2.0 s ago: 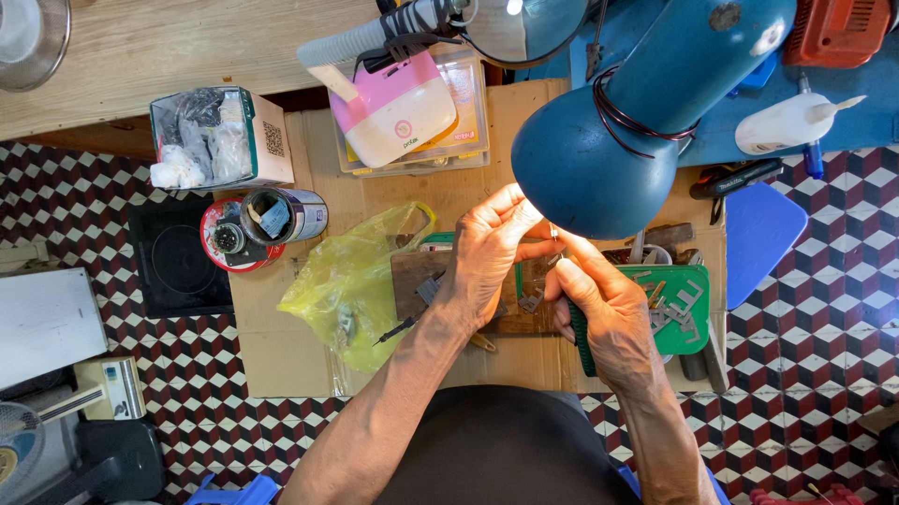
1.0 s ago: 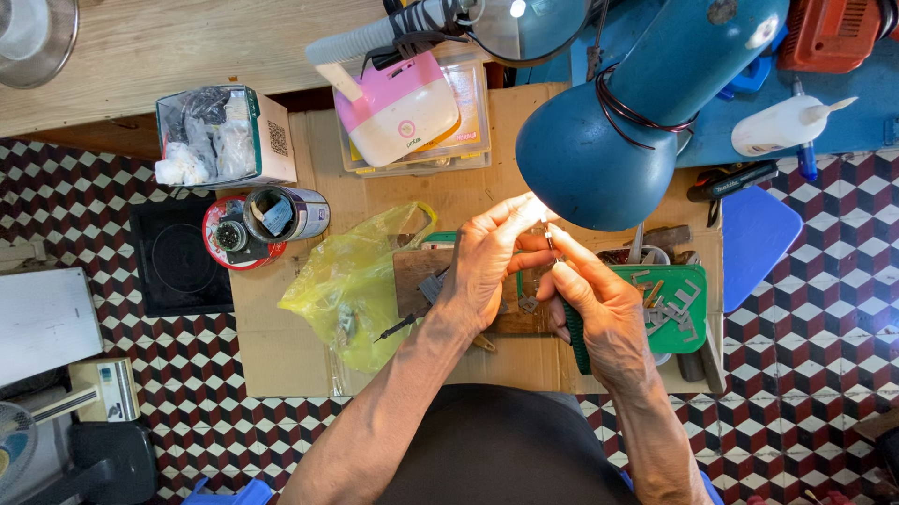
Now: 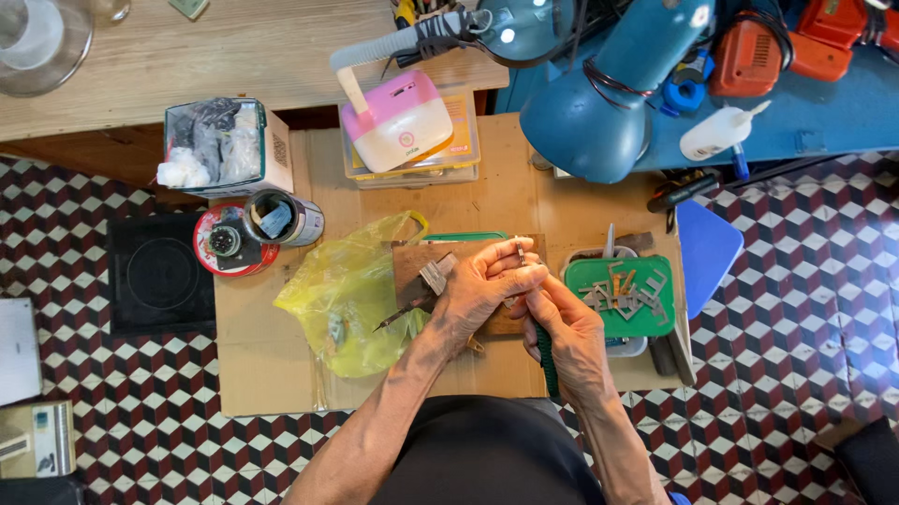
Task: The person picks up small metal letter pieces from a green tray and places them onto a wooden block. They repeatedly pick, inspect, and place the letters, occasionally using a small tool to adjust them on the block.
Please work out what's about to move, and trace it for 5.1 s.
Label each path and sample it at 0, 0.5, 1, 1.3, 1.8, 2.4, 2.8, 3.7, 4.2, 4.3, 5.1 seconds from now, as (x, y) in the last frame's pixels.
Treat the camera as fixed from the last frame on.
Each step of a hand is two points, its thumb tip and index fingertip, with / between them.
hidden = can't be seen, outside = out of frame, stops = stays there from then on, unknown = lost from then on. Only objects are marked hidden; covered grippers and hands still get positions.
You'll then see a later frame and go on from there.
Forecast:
green-handled utility knife: (542, 341) (536, 388) (536, 404) (545, 405) (571, 397) (593, 426) (590, 397) (514, 356) stops
E-shaped metal lamination: (521, 254) (524, 284) (527, 315) (528, 332) (521, 314) (586, 276) (548, 299) (462, 350) (478, 328) (482, 323) (459, 283)
left hand: (532, 271)/(529, 246) (529, 311)/(543, 308) (527, 334)/(532, 351) (512, 324)/(528, 335) (497, 320)/(506, 310) (587, 260)/(590, 257) (571, 307)/(578, 317) (449, 347)/(455, 342) (416, 320)/(399, 285) (427, 320)/(394, 275) (443, 292)/(424, 255)
right hand: (537, 293)/(521, 269) (538, 341)/(529, 312) (535, 356)/(527, 324) (543, 351)/(526, 328) (581, 343)/(555, 324) (606, 384)/(583, 371) (593, 349)/(565, 370) (495, 349)/(492, 331) (487, 335)/(482, 324) (489, 328)/(483, 320) (467, 293)/(469, 282)

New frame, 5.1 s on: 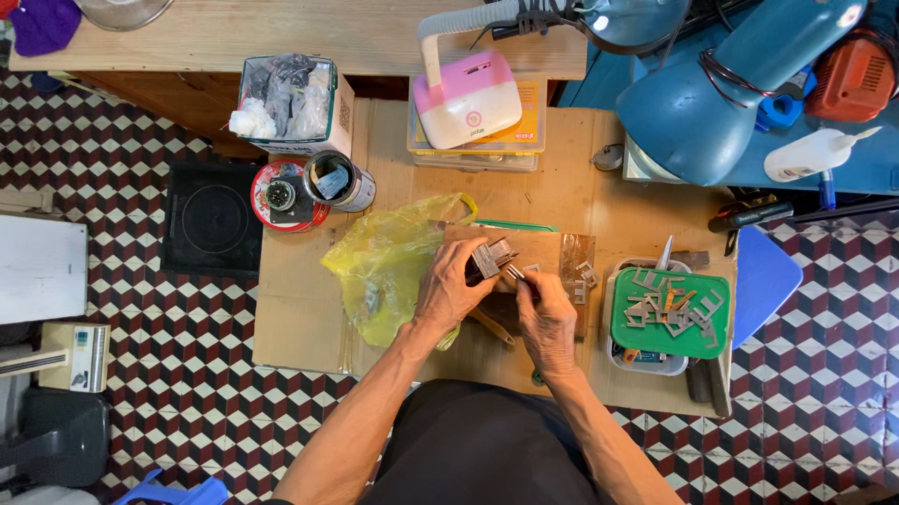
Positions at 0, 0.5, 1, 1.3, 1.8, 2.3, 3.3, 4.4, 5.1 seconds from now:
small transformer with laminated core: (489, 260) (490, 257) (508, 256) (545, 248) (574, 248) (599, 253) (601, 253) (573, 254) (573, 249)
E-shaped metal lamination: (514, 272) (507, 271) (526, 267) (569, 260) (598, 256) (618, 266) hidden hidden hidden
left hand: (494, 279)/(483, 239) (496, 277)/(484, 240) (510, 275)/(501, 236) (553, 269)/(540, 229) (583, 269)/(571, 228) (602, 278)/(597, 225) (603, 274)/(603, 225) (580, 269)/(584, 221) (586, 265)/(589, 215)
right hand: (521, 284)/(525, 273) (513, 282)/(519, 275) (532, 278)/(538, 271) (574, 273)/(581, 265) (601, 270)/(605, 258) (628, 273)/(625, 265) (633, 287)/(625, 250) (603, 283)/(596, 243) (595, 293)/(592, 244)

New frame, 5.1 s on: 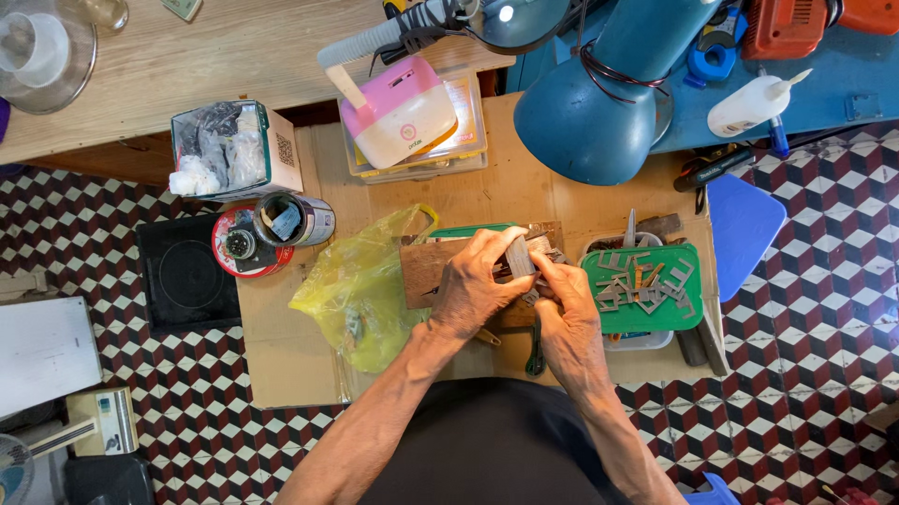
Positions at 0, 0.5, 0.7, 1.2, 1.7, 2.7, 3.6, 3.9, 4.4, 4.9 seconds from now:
small transformer with laminated core: (521, 257) (509, 257) (507, 256) (456, 257) (449, 265) (454, 272) stops
E-shaped metal lamination: hidden hidden hidden hidden hidden hidden (543, 317) (548, 298) (567, 236) (574, 204)
left hand: (530, 278)/(522, 228) (514, 278)/(510, 230) (513, 279)/(509, 232) (466, 273)/(450, 236) (460, 279)/(444, 244) (455, 315)/(407, 252) (547, 340)/(545, 302) (551, 319)/(549, 275) (564, 257)/(566, 220) (564, 226)/(567, 197)
right hand: (545, 304)/(532, 254) (542, 294)/(522, 251) (542, 292)/(526, 251) (548, 317)/(545, 310) (531, 280)/(536, 276) (552, 266)/(573, 252) (550, 342)/(559, 336) (572, 334)/(576, 319) (573, 250)/(577, 227) (577, 218)/(578, 202)

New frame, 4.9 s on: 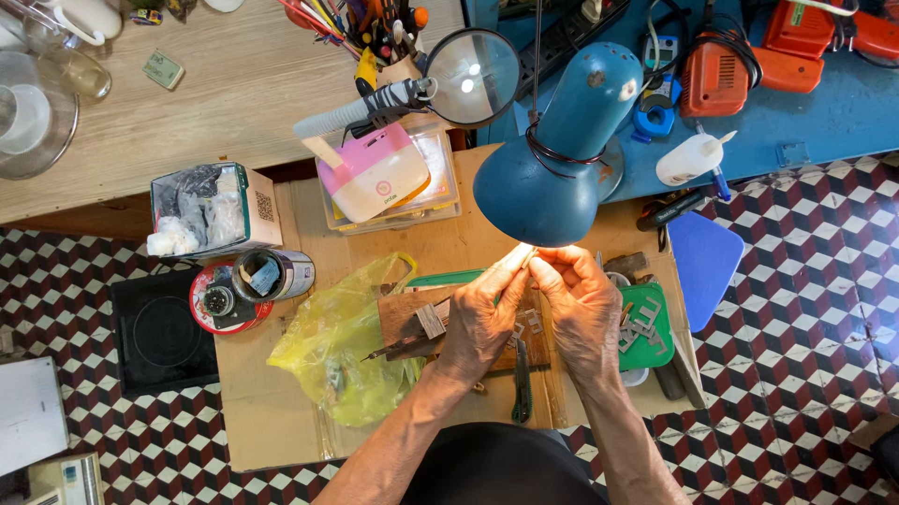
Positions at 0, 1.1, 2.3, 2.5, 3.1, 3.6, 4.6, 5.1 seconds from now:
E-shaped metal lamination: (534, 252) hidden hidden hidden hidden hidden hidden (537, 305)
left hand: (526, 274)/(527, 247) (528, 268)/(534, 245) (528, 249)/(531, 235) (527, 249)/(532, 242) (523, 243)/(534, 244) (523, 242)/(532, 244) (526, 244)/(535, 244) (530, 297)/(532, 293)
right hand: (538, 265)/(539, 250) (540, 255)/(541, 244) (543, 243)/(542, 232) (545, 241)/(544, 232) (546, 246)/(542, 240) (548, 244)/(543, 240) (550, 243)/(544, 238) (534, 319)/(532, 287)

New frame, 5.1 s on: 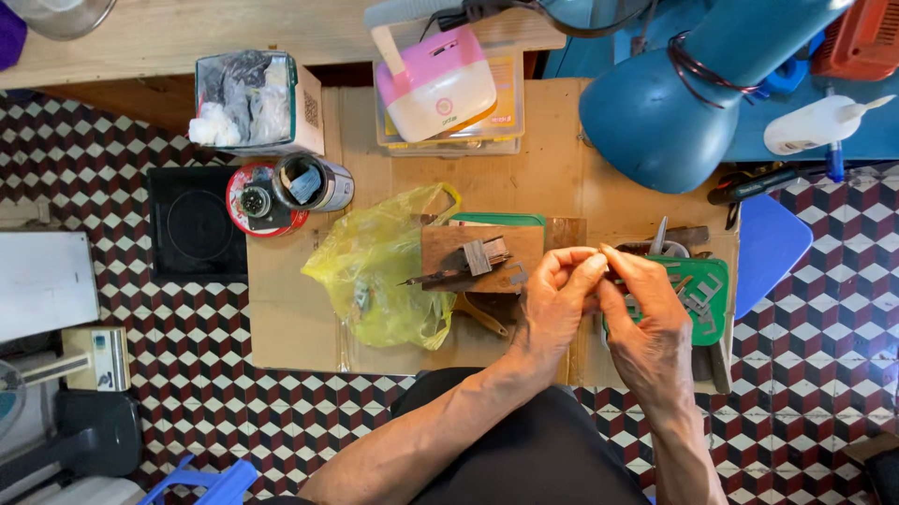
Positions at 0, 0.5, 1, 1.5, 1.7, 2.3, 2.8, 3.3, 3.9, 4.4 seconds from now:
small transformer with laminated core: (482, 257) (482, 257) (488, 257) (489, 257) (488, 257) (491, 261) (495, 261) (506, 265) (511, 268) (512, 283)
E-shaped metal lamination: (604, 267) (570, 289) (509, 309) (509, 304) (509, 301) (543, 274) (539, 277) (556, 282) (544, 282) (588, 266)
left hand: (596, 257)/(595, 253) (492, 294)/(464, 245) (492, 288)/(475, 232) (490, 278)/(484, 231) (493, 276)/(490, 234) (499, 279)/(492, 240) (507, 283)/(493, 243) (520, 286)/(502, 246) (524, 287)/(507, 244) (516, 305)/(512, 259)
right hand: (601, 280)/(607, 245) (580, 291)/(581, 266) (516, 302)/(508, 268) (515, 296)/(507, 269) (514, 293)/(504, 270) (552, 269)/(555, 253) (550, 279)/(554, 255) (570, 286)/(577, 267) (564, 287)/(559, 270) (601, 267)/(602, 241)

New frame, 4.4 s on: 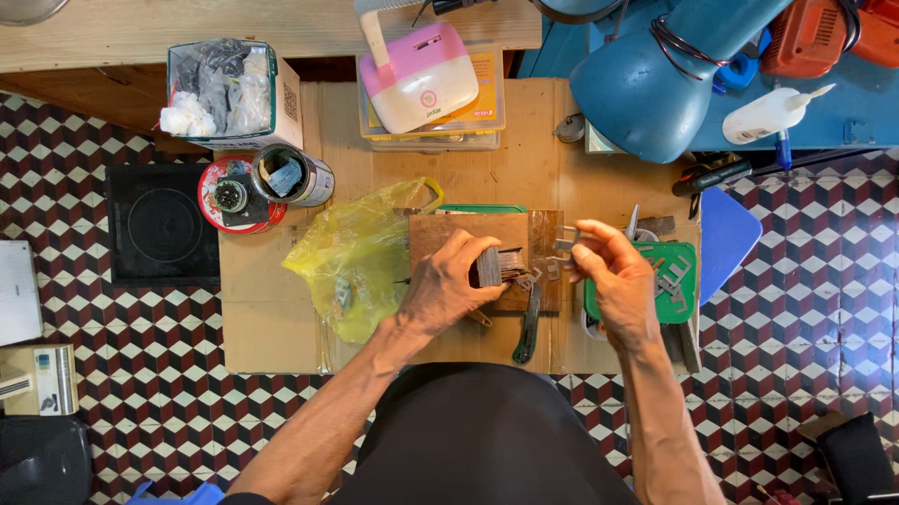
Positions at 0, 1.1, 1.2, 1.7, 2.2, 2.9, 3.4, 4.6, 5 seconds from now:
small transformer with laminated core: (496, 267) (523, 314) (523, 313) (524, 317) (524, 313) (514, 316) (514, 306) (507, 263) (505, 261)
E-shaped metal lamination: (565, 248) (537, 285) (537, 284) (536, 287) (532, 284) (516, 290) (510, 285) hidden hidden
left hand: (501, 288)/(495, 244) (524, 347)/(526, 291) (522, 348)/(523, 290) (521, 357)/(526, 295) (517, 345)/(524, 289) (494, 300)/(511, 289) (495, 296)/(512, 273) (516, 287)/(502, 238) (519, 283)/(500, 236)
right hand: (578, 248)/(577, 225) (553, 287)/(541, 273) (553, 287)/(541, 272) (553, 290)/(541, 276) (550, 289)/(539, 276) (537, 296)/(526, 286) (543, 297)/(523, 287) (520, 276)/(530, 244) (522, 275)/(529, 246)

